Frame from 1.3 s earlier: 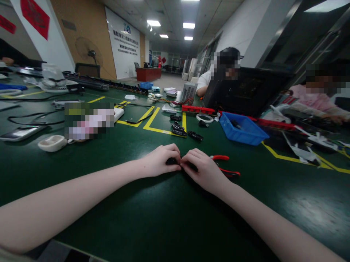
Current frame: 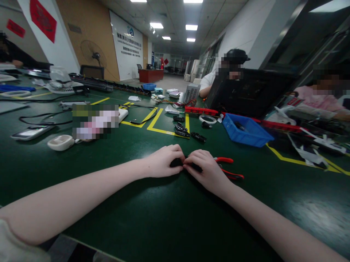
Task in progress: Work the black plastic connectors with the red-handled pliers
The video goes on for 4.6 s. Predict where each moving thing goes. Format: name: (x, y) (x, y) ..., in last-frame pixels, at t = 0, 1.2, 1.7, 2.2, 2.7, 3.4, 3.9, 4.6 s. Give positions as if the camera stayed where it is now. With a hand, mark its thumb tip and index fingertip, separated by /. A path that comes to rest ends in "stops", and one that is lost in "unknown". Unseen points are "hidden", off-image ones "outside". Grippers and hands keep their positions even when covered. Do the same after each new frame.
red-handled pliers: (221, 167) (221, 167) (221, 167) (210, 164) (214, 154) (215, 152) (207, 161) (206, 160)
black plastic connector: (177, 162) (187, 176) (191, 172) (179, 164) (179, 161) (182, 159) (178, 160) (178, 159)
left hand: (182, 168)/(184, 165) (196, 198)/(196, 169) (194, 185)/(193, 168) (181, 170)/(184, 166) (181, 165)/(182, 163) stops
right hand: (187, 164)/(186, 167) (202, 186)/(195, 188) (213, 167)/(203, 164) (208, 172)/(208, 160) (214, 159)/(213, 150) (216, 159)/(218, 147) (208, 168)/(207, 153) (206, 166)/(207, 155)

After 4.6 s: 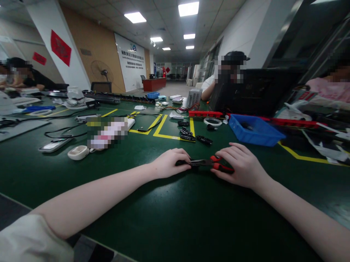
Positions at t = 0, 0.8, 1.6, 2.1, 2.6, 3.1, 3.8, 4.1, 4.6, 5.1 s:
right hand: (213, 169)/(213, 158) (214, 170)/(214, 163) (213, 170)/(214, 165) (213, 171)/(215, 164) (212, 172)/(215, 164) (213, 171)/(216, 164) (212, 174)/(213, 160) (214, 170)/(216, 162) (217, 174)/(219, 166) (215, 173)/(217, 166)

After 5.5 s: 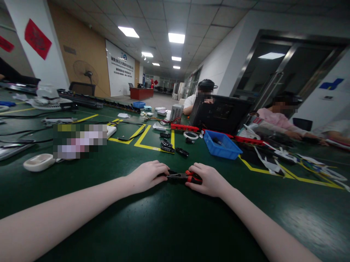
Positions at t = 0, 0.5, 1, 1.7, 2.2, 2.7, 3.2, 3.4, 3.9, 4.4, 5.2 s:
left hand: (166, 178)/(169, 177) (166, 178)/(169, 177) (166, 181)/(167, 179) (164, 180)/(170, 178) (171, 178)/(175, 178) (170, 172)/(175, 175) stops
right hand: (187, 183)/(189, 176) (188, 180)/(190, 173) (187, 179)/(188, 174) (188, 179)/(192, 168) stops

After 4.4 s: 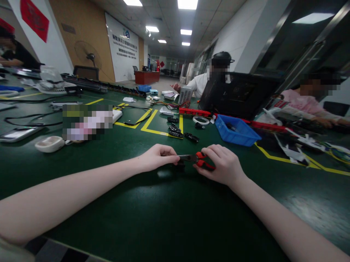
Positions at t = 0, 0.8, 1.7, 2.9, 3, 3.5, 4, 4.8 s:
red-handled pliers: (199, 159) (201, 159) (202, 160) (206, 164) (206, 164) (205, 165) (205, 165) (202, 164)
black plastic connector: (176, 165) (176, 165) (172, 162) (179, 162) (179, 162) (178, 162) (179, 163) (174, 158)
left hand: (181, 159)/(178, 162) (180, 158)/(181, 162) (175, 169)/(176, 166) (181, 168)/(187, 155) (182, 168)/(188, 155) (182, 168)/(188, 155) (182, 168)/(189, 157) (176, 165)/(184, 159)
right hand: (196, 164)/(201, 154) (199, 165)/(203, 154) (200, 166)/(201, 158) (204, 170)/(202, 157) (204, 170)/(201, 157) (203, 171)/(201, 158) (203, 171)/(202, 158) (200, 169)/(200, 160)

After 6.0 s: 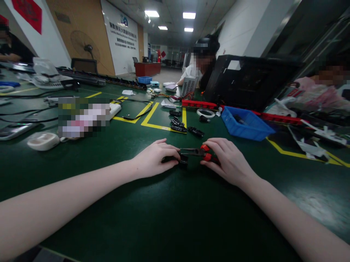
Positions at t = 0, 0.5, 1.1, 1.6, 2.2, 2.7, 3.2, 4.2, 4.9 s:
red-handled pliers: (203, 153) (205, 158) (201, 162) (201, 161) (207, 153) (201, 162) stops
left hand: (176, 162)/(181, 161) (177, 161)/(178, 162) (178, 162)/(179, 163) (178, 161)/(180, 162) (178, 169)/(181, 165) (179, 171)/(181, 169) (180, 171)/(182, 169) (178, 169)/(184, 157) (177, 167)/(173, 155)
right hand: (202, 160)/(203, 146) (206, 162)/(204, 155) (196, 167)/(202, 157) (197, 165)/(201, 154) (201, 156)/(206, 153) (204, 157)/(204, 158) (204, 156)/(204, 157) (203, 153)/(205, 161) (204, 153)/(206, 161)

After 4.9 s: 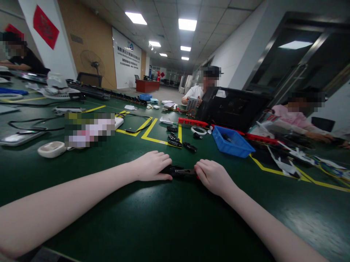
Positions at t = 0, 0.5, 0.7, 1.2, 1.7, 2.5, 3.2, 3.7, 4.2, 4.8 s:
left hand: (172, 178)/(169, 167) (171, 176)/(179, 167) stops

